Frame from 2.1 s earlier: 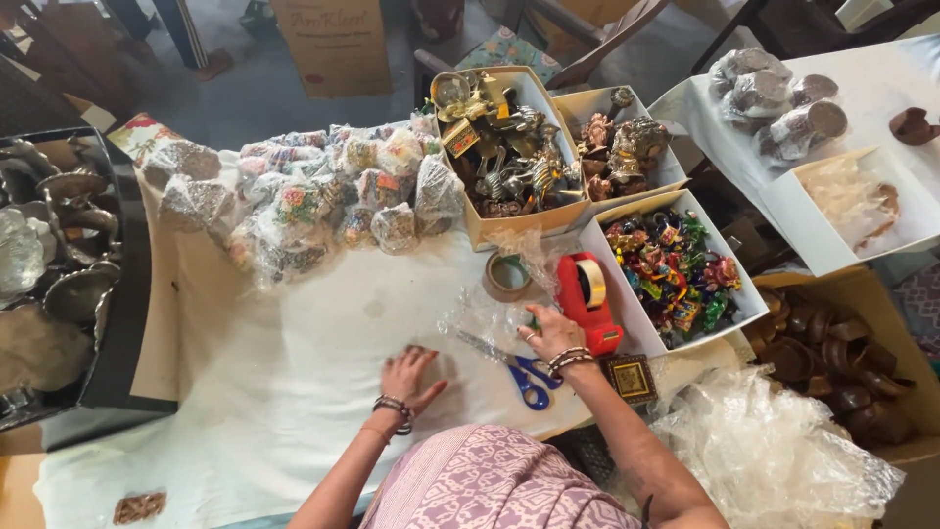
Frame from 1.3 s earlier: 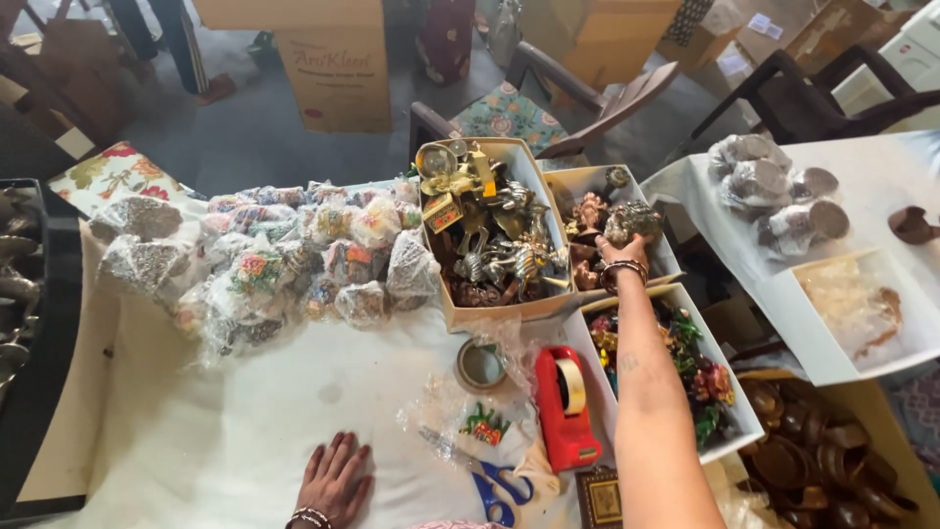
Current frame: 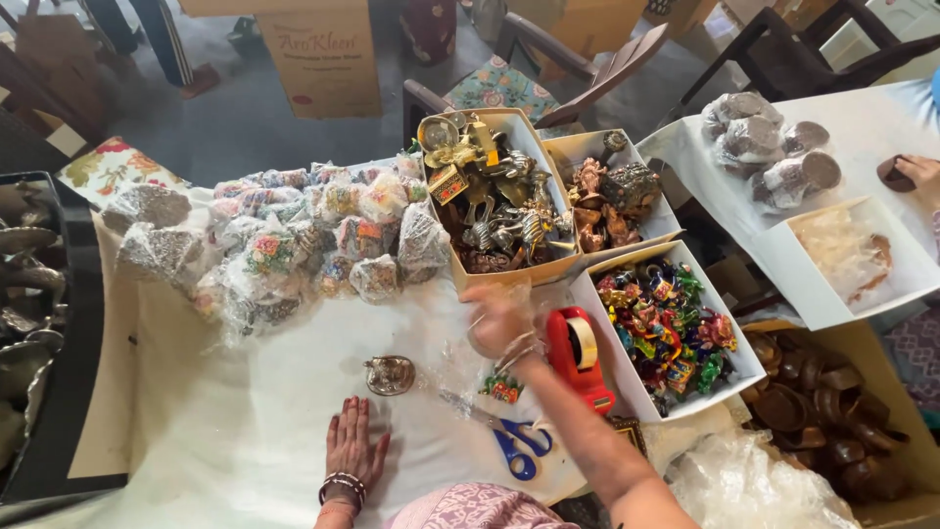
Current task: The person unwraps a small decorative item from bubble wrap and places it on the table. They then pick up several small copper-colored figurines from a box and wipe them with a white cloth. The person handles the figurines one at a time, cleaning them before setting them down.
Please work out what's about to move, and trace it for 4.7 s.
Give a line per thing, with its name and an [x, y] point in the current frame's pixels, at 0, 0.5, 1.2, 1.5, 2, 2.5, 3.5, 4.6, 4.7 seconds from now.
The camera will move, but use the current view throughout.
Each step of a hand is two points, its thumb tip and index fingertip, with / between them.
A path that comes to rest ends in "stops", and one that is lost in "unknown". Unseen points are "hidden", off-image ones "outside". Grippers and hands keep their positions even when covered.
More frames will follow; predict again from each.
small copper figurine: hidden [594, 238] [420, 318] stops
small copper figurine: hidden hidden hidden hidden [606, 223] [624, 231] [437, 354] [430, 333] [430, 333]
right hand: [476, 314]/[464, 301] [618, 227]/[614, 227] [414, 317]/[413, 307] [499, 262]/[494, 248] [574, 222]/[583, 207] [621, 223]/[638, 229] [438, 347]/[445, 317] [484, 282]/[481, 272] [554, 219]/[551, 217]

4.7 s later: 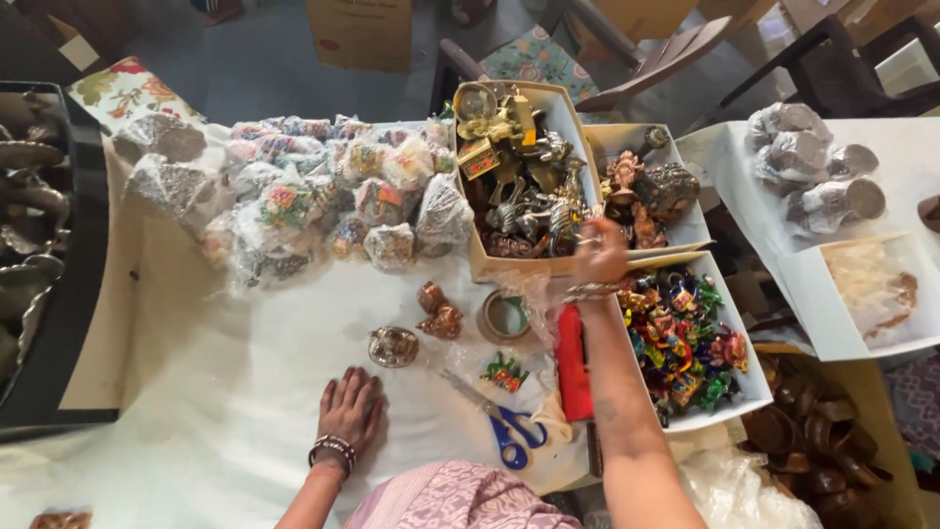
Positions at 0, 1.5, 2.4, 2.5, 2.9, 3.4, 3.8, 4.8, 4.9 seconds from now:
small copper figurine: [645, 226] [476, 295] stops
copper idol figurine: [623, 173] [623, 173] [626, 168] [627, 171] [634, 178] [609, 285] [401, 381] [374, 280] [389, 285]
left hand: [378, 403]/[373, 377] [380, 402]/[377, 375] [377, 400]/[374, 374] [378, 402]/[375, 374] [377, 402]/[376, 376] [381, 396]/[377, 369] [383, 392]/[394, 384] [361, 274]/[366, 271] [378, 278]/[383, 275]
right hand: [590, 222]/[587, 220] [470, 294]/[490, 279] [618, 193]/[628, 182] [613, 198]/[623, 182] [629, 210]/[632, 200] [607, 275]/[605, 272] [440, 386]/[429, 380] [436, 390]/[431, 388] [434, 392]/[430, 388]

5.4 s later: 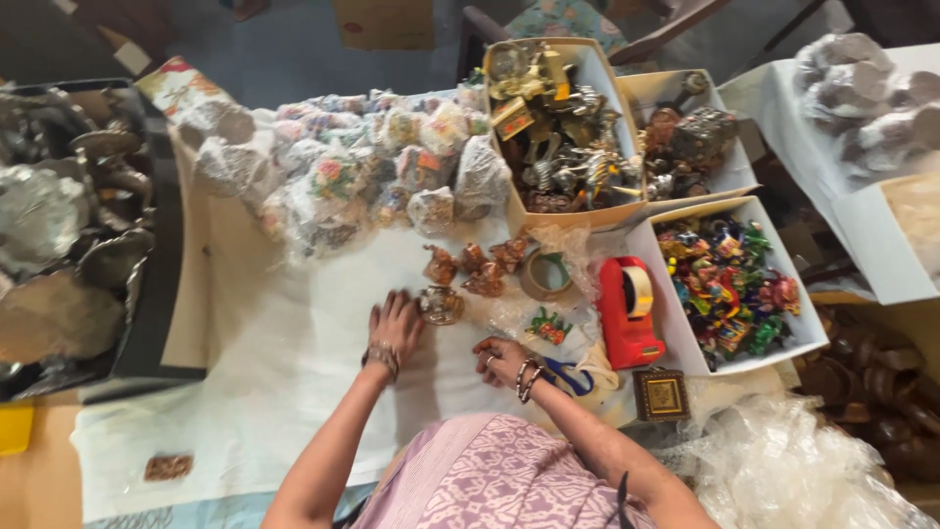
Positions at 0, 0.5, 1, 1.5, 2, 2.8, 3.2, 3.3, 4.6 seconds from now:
gold figurine: hidden hidden [646, 148] [653, 161] [639, 202] [416, 342] [414, 228] [431, 216] [491, 220]
left hand: [421, 320]/[414, 296] [422, 343]/[415, 315] [424, 347]/[421, 321] [424, 351]/[422, 321] [420, 351]/[414, 325] [415, 334]/[411, 320] [416, 228]/[407, 212] [431, 217]/[424, 199] [433, 340]/[418, 312]
right hand: [481, 354]/[475, 351] [625, 213]/[621, 213] [648, 150]/[652, 133] [648, 172]/[650, 155] [664, 221]/[652, 203] [473, 392]/[470, 350] [483, 400]/[476, 362] stops

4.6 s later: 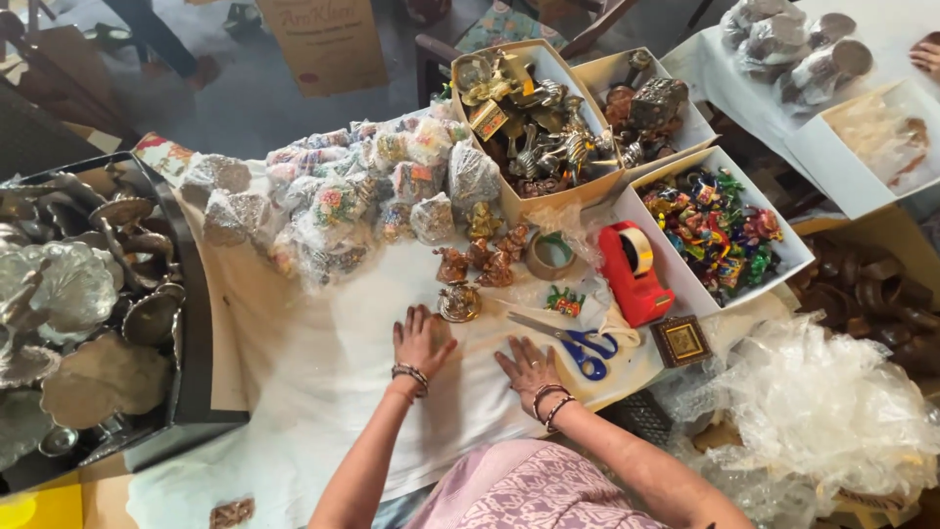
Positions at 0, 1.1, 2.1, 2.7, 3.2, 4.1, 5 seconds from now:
larger copper figurine: hidden [620, 93] [619, 96] [641, 123] [593, 257] [474, 357] [473, 358]
white wiping cloth: [618, 329] [618, 329] [618, 329] [618, 329] [618, 329] [618, 329] [590, 299]
left hand: [454, 337]/[433, 315] [462, 335]/[432, 315] [469, 327]/[440, 307] [465, 320]/[435, 300] [460, 320]/[435, 301] [476, 372]/[455, 341] [469, 376]/[452, 338]
right hand: [513, 383]/[496, 352] [635, 132]/[631, 132] [612, 115]/[602, 109] [657, 109]/[664, 105] [609, 237]/[612, 234] [526, 328]/[524, 307] [568, 309]/[568, 292]

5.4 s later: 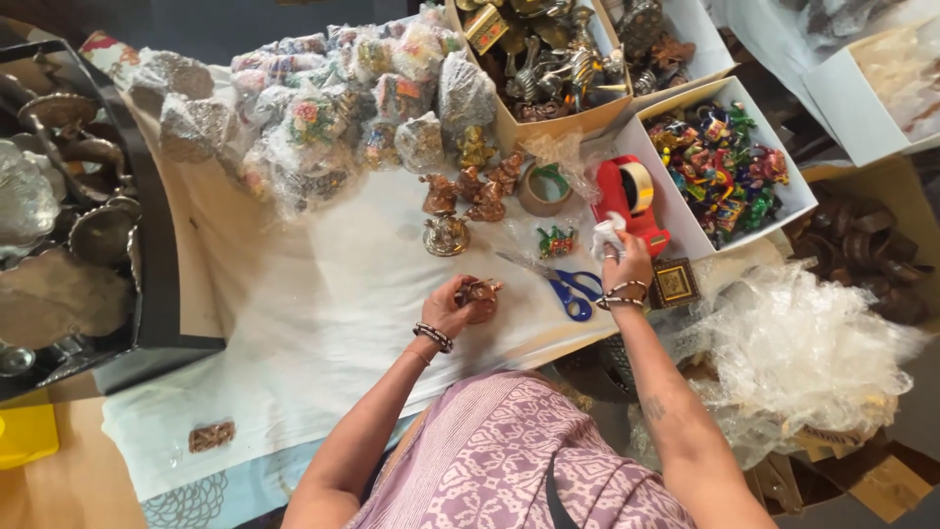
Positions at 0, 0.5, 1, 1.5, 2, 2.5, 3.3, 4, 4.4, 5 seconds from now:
larger copper figurine: [477, 298] [454, 291] [467, 290] [459, 306] [450, 311] [452, 310] [462, 305] [464, 305] [466, 300] [449, 313]
white wiping cloth: [608, 235] [482, 305] [505, 292] [463, 284] [436, 287] [446, 285] [481, 282] [484, 273] [488, 266] [468, 295]
left hand: [481, 300]/[474, 281] [463, 283]/[441, 269] [480, 310]/[448, 276] [476, 320]/[425, 270] [482, 321]/[436, 280] [477, 321]/[440, 285] [472, 324]/[438, 281] [478, 328]/[444, 282] [470, 324]/[449, 283] [455, 298]/[448, 302]
right hand: [604, 244]/[615, 232] [482, 312]/[482, 295] [505, 299]/[503, 282] [474, 299]/[459, 283] [452, 290]/[434, 276] [458, 290]/[443, 278] [500, 285]/[483, 279] [494, 284]/[482, 275] [497, 285]/[485, 270] [484, 302]/[466, 295]

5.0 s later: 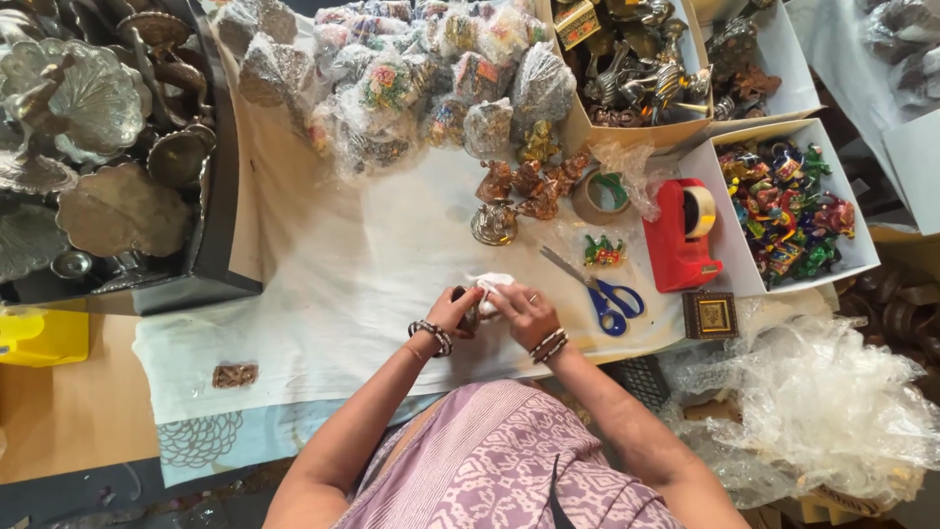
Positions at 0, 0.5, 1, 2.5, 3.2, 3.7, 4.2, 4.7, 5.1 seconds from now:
white wiping cloth: [492, 289] [484, 284] [486, 282] [477, 268] [488, 266] [487, 268] [484, 273] [481, 272] [480, 266]
left hand: [479, 291]/[469, 293] [474, 285]/[467, 276] [462, 286]/[455, 272] [484, 313]/[452, 262] [479, 313]/[450, 261] [478, 314]/[454, 263] stops
right hand: [509, 300]/[494, 290] [500, 310]/[487, 297] [501, 308]/[490, 300] [480, 281]/[485, 266] [502, 274]/[490, 260] [496, 283]/[486, 265] [495, 285]/[480, 272] [490, 288]/[471, 277] [495, 276]/[492, 261]

